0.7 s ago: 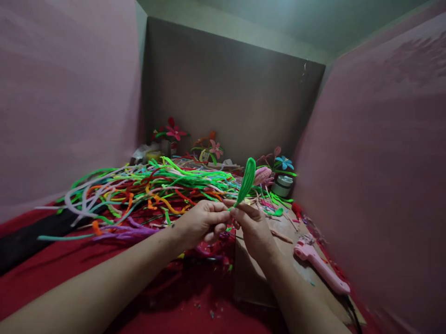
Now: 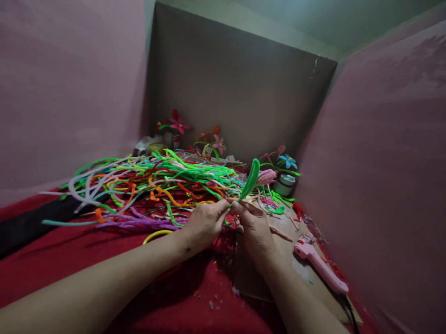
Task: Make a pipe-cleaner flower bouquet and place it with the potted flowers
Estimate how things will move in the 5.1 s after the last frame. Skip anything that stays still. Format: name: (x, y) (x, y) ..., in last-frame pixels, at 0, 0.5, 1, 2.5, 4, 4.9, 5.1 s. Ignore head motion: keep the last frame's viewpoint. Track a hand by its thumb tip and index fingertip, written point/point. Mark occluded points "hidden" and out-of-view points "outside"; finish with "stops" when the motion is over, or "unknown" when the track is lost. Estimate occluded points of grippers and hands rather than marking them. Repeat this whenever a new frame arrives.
left hand: (228, 212)/(229, 220) (230, 216)/(227, 216) (237, 206)/(233, 215) (234, 205)/(229, 216) (227, 212)/(229, 219) (235, 208)/(236, 216) (234, 210)/(232, 218)

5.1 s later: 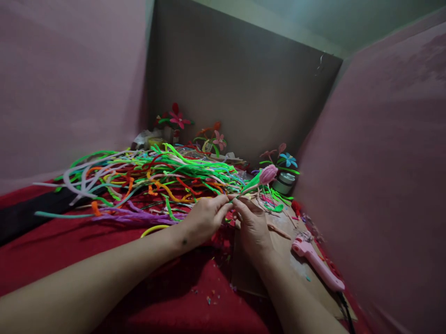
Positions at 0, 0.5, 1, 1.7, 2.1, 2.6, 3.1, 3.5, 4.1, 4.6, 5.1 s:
pink pipe-cleaner tulip with green leaf: (252, 185) (251, 185) (257, 190) (252, 185) (252, 184) (251, 185) (248, 181) (250, 186) (251, 184) (257, 192) (253, 182)
left hand: (233, 207)/(232, 214) (235, 200)/(229, 210) (231, 209)/(231, 213) (233, 206)/(230, 212) (237, 209)/(238, 217) (231, 207)/(234, 212) (236, 207)/(233, 213) (230, 211)/(235, 208) (235, 202)/(237, 203) (232, 211)/(236, 212) (234, 205)/(234, 215)

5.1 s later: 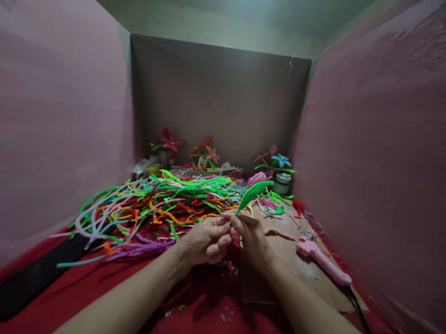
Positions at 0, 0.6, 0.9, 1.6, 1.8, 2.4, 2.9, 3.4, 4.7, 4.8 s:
pink pipe-cleaner tulip with green leaf: (246, 198) (238, 182) (239, 192) (239, 199) (241, 202) (246, 199) (242, 197) (239, 194) (224, 202) (222, 203)
left hand: (232, 223)/(234, 232) (228, 208)/(227, 215) (227, 216)/(225, 226) (224, 217)/(224, 225) (225, 220)/(226, 226) (230, 220)/(227, 224) (224, 220)/(230, 215) (225, 218)/(227, 226) (223, 220)/(222, 227) (223, 218)/(221, 226)
right hand: (232, 218)/(222, 218) (227, 200)/(224, 214) (226, 209)/(220, 216) (226, 215)/(217, 216) (226, 217)/(220, 212) (227, 213)/(221, 213) (226, 216)/(218, 208) (226, 218)/(220, 212) (212, 234)/(218, 247) (215, 233)/(217, 243)

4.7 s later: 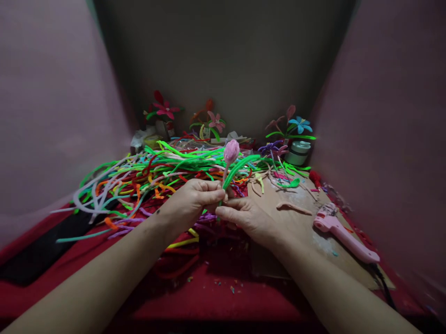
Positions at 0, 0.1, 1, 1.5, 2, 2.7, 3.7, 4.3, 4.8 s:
pink pipe-cleaner tulip with green leaf: (229, 175) (226, 177) (242, 171) (241, 172) (240, 172) (240, 173) (238, 175) stops
left hand: (228, 196)/(227, 204) (228, 194)/(225, 203) (219, 184)/(222, 180) (221, 188)/(220, 183) (219, 191)/(219, 184) (218, 189)/(218, 184) (219, 188)/(215, 184) (216, 191)/(214, 185) (220, 185)/(219, 178)
right hand: (215, 211)/(223, 225) (218, 211)/(222, 220) (236, 197)/(226, 204) (234, 199)/(225, 204) (234, 198)/(225, 203) (233, 198)/(225, 203) (230, 201)/(222, 208) stops

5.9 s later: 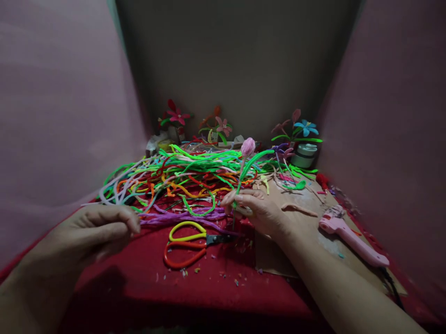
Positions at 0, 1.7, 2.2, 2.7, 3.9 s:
pink pipe-cleaner tulip with green leaf: (243, 173) (232, 186) (237, 181) (229, 183) (228, 178)
small roll of tape: (242, 211) hidden hidden hidden (236, 219)
left hand: (137, 225)/(138, 227) (233, 200)/(238, 197) (235, 196)/(238, 183) (233, 202)/(234, 199) (234, 197)/(229, 202)
right hand: (235, 198)/(226, 203) (225, 218)/(210, 226) (225, 212)/(221, 226) (223, 215)/(210, 226) (225, 210)/(215, 224)

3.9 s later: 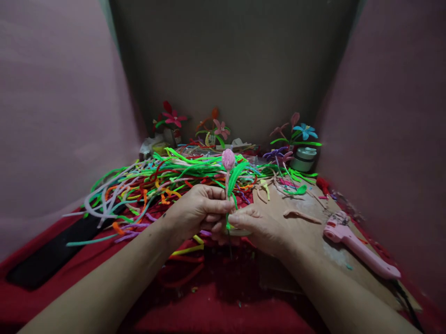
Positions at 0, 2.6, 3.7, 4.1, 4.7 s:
left hand: (237, 207)/(230, 213) (234, 207)/(237, 213) (235, 203)/(233, 210) (234, 206)/(243, 198) (238, 208)/(230, 201)

